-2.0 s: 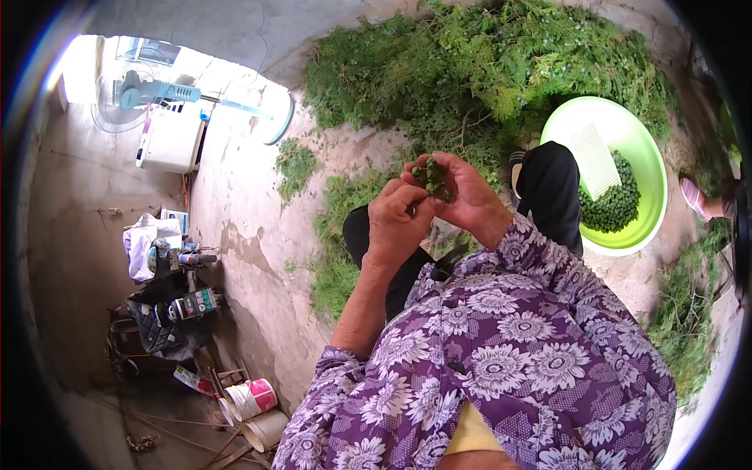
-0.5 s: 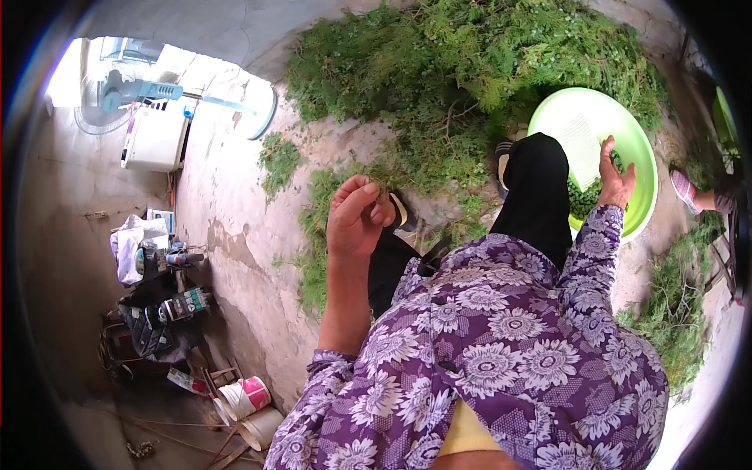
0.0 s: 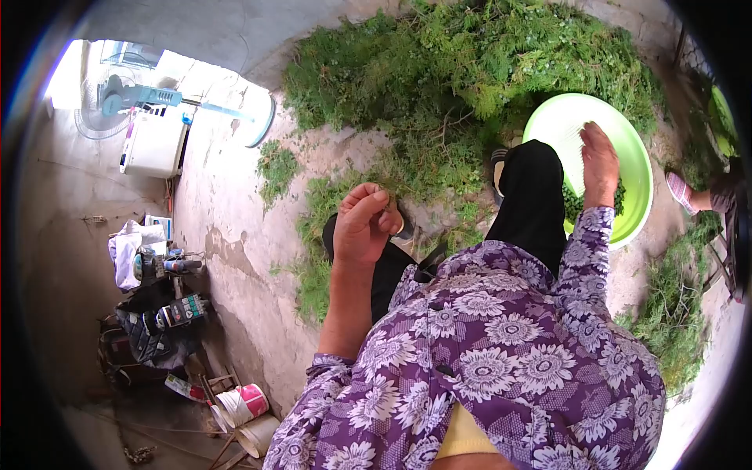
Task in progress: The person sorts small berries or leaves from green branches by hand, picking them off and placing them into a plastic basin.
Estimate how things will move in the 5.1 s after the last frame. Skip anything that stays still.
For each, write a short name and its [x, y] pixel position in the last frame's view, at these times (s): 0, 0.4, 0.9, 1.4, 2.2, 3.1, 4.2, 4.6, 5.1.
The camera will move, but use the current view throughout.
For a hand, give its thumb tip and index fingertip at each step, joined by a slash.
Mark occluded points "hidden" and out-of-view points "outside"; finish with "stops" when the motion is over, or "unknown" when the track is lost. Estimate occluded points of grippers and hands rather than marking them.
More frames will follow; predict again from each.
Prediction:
small cypress sprig: [387, 196] [401, 196] [399, 233] hidden hidden hidden hidden hidden hidden
left hand: [378, 193]/[379, 199] [392, 201]/[390, 202] [399, 241]/[398, 227] [375, 201]/[367, 191] [447, 171]/[449, 168] [420, 173]/[420, 162] [391, 164]/[385, 156] [396, 167]/[389, 157] [394, 144]/[377, 120]
right hand: [595, 131]/[590, 123] [414, 203]/[402, 185] [576, 126]/[582, 109] [524, 130]/[526, 118] [497, 221]/[499, 213] [442, 157]/[438, 159] [426, 175]/[431, 166] [427, 173]/[437, 173] [411, 103]/[411, 120]

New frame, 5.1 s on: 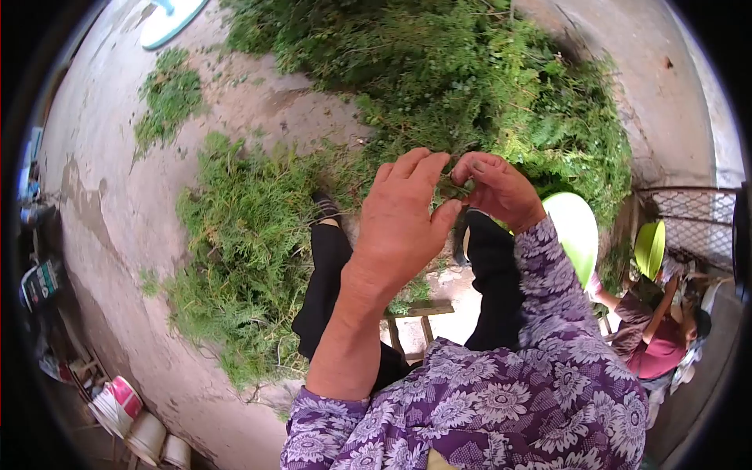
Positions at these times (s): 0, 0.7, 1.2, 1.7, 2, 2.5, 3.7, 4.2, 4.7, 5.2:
small cypress sprig with berries: [452, 186] [485, 163] [507, 152] [504, 152] [501, 153] [436, 127] [461, 148] [501, 161] [498, 165] hidden
left hand: [442, 202]/[432, 157] [483, 175]/[484, 164] [505, 160]/[512, 159] [500, 151]/[504, 152] [497, 145]/[498, 147] [456, 133]/[455, 132] [484, 158]/[478, 154] [498, 164]/[497, 174] [498, 169]/[495, 183] [510, 194]/[506, 200]
right hand: [477, 159]/[463, 174] [511, 146]/[488, 149] [535, 149]/[517, 149] [528, 151]/[515, 141] [520, 150]/[509, 140] [531, 145]/[517, 132] [538, 152]/[527, 139] [533, 144]/[509, 128] [512, 169]/[496, 156] [528, 145]/[522, 147]

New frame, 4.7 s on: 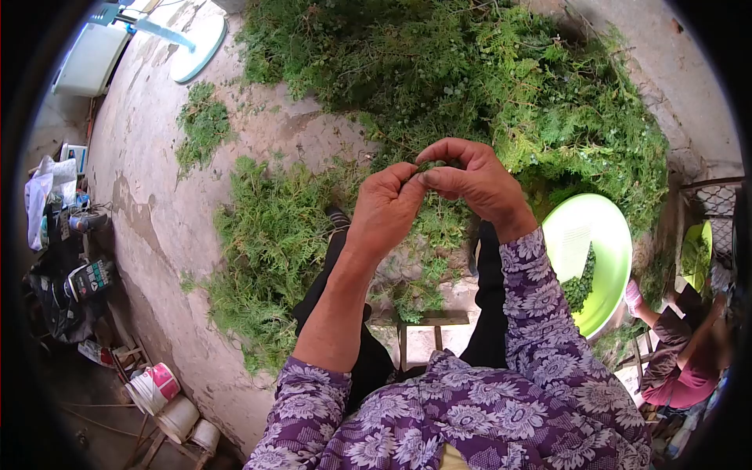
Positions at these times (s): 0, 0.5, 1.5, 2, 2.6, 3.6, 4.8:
leafy cypress branch with brown stem: hidden hidden [410, 201] [410, 201] [404, 190] [325, 121] [396, 154]
left hand: [425, 176]/[427, 191] [436, 201]/[435, 208] [367, 210]/[353, 183] [337, 199]/[325, 185] [328, 192]/[314, 171] [351, 154]/[340, 130] [325, 121]/[345, 109]
right hand: [430, 174]/[423, 162] [457, 144]/[447, 148] [583, 221]/[584, 222] [489, 177]/[491, 182] [428, 170]/[431, 169] [352, 215]/[350, 170] [432, 162]/[424, 140]

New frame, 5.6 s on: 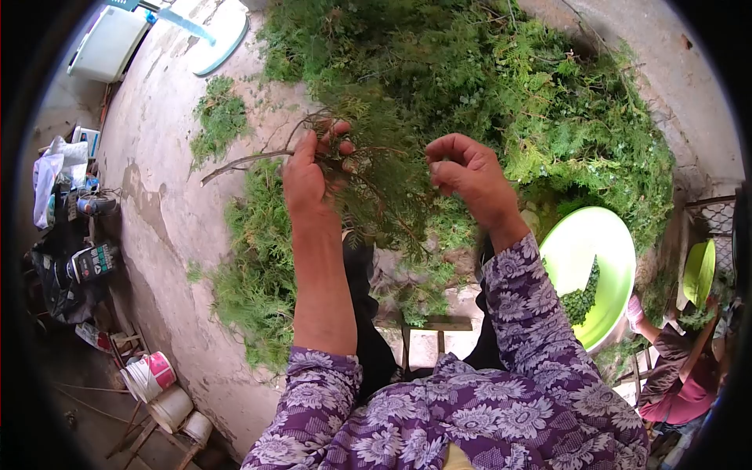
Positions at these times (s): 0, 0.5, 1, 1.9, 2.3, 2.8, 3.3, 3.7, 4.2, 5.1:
leafy cypress branch with brown stem: [374, 164] [370, 164] [342, 165] [341, 159] [341, 159] [333, 163] [304, 157] [311, 160] [318, 163] [315, 171]
handful of green berries: hidden hidden hidden hidden hidden [393, 261] [398, 296] hidden hidden hidden
left hand: [308, 132]/[327, 122] [319, 130]/[338, 125] [274, 146]/[295, 130] [281, 144]/[299, 132] [279, 145]/[296, 132] [271, 149]/[286, 136] [246, 163]/[256, 147] [249, 162]/[260, 144] [252, 161]/[265, 142] [256, 160]/[269, 142]
right hand: [437, 169]/[429, 153] [415, 175]/[414, 176] [443, 174]/[431, 180] [368, 227]/[375, 215] [378, 211]/[370, 215] [378, 251]/[374, 268] [378, 289]/[383, 304] [379, 238]/[372, 237] [367, 220]/[357, 204] [340, 232]/[339, 202]

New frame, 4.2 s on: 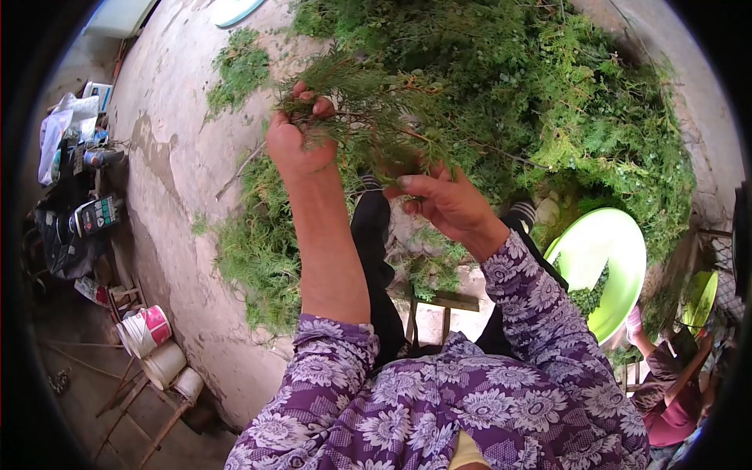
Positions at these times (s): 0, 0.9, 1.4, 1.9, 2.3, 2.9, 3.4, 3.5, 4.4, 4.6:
leafy cypress branch with brown stem: [355, 114] [357, 120] [363, 117] [346, 115] [341, 106] [411, 113] [404, 102] [411, 102] [491, 113] [458, 113]
handful of green berries: hidden hidden [413, 182] [423, 222] [446, 197] [475, 151] [523, 135] [522, 138] [486, 156] [476, 161]
left hand: [280, 106]/[297, 86] [285, 104]/[303, 86] [292, 101]/[310, 84] [275, 108]/[288, 95] [270, 102]/[285, 88] [411, 83]/[414, 87] [369, 67]/[385, 81] [377, 66]/[394, 84] [461, 152]/[478, 121] [487, 135]/[479, 115]
right hand: [407, 181]/[396, 163] [379, 190]/[379, 158] [381, 184]/[379, 173] [412, 211]/[407, 226] [452, 161]/[414, 177] [517, 116]/[460, 118] [525, 106]/[507, 100] [522, 106]/[503, 103] [501, 117]/[499, 125] [452, 155]/[453, 147]

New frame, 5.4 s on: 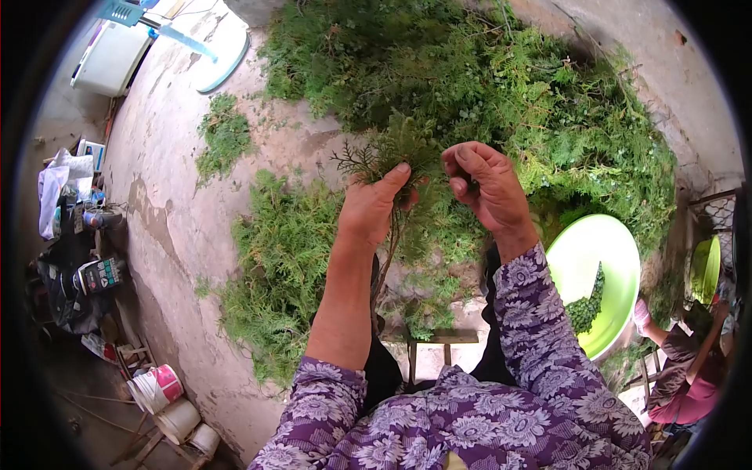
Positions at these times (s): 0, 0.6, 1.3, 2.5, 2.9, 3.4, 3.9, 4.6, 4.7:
leafy cypress branch with brown stem: [397, 170] [406, 162] [412, 182] [404, 205] [409, 205] [415, 211] [413, 219] stops
handful of green berries: [471, 184] [480, 170] hidden [473, 190] hidden hidden hidden [451, 210] [459, 205]
left hand: [404, 162]/[404, 160] [419, 169]/[417, 161] [424, 179]/[420, 179] [412, 189]/[407, 180] [417, 196]/[419, 192] [424, 198]/[426, 193] [423, 212]/[425, 205] [425, 210]/[427, 197] [426, 216]/[430, 200]
right hand: [462, 148]/[451, 153] [477, 135]/[459, 134] [447, 165]/[441, 153] [464, 161]/[453, 160] [448, 186]/[435, 178] [441, 184]/[435, 181] [434, 199]/[427, 192] [439, 188]/[428, 186] [447, 181]/[434, 183]

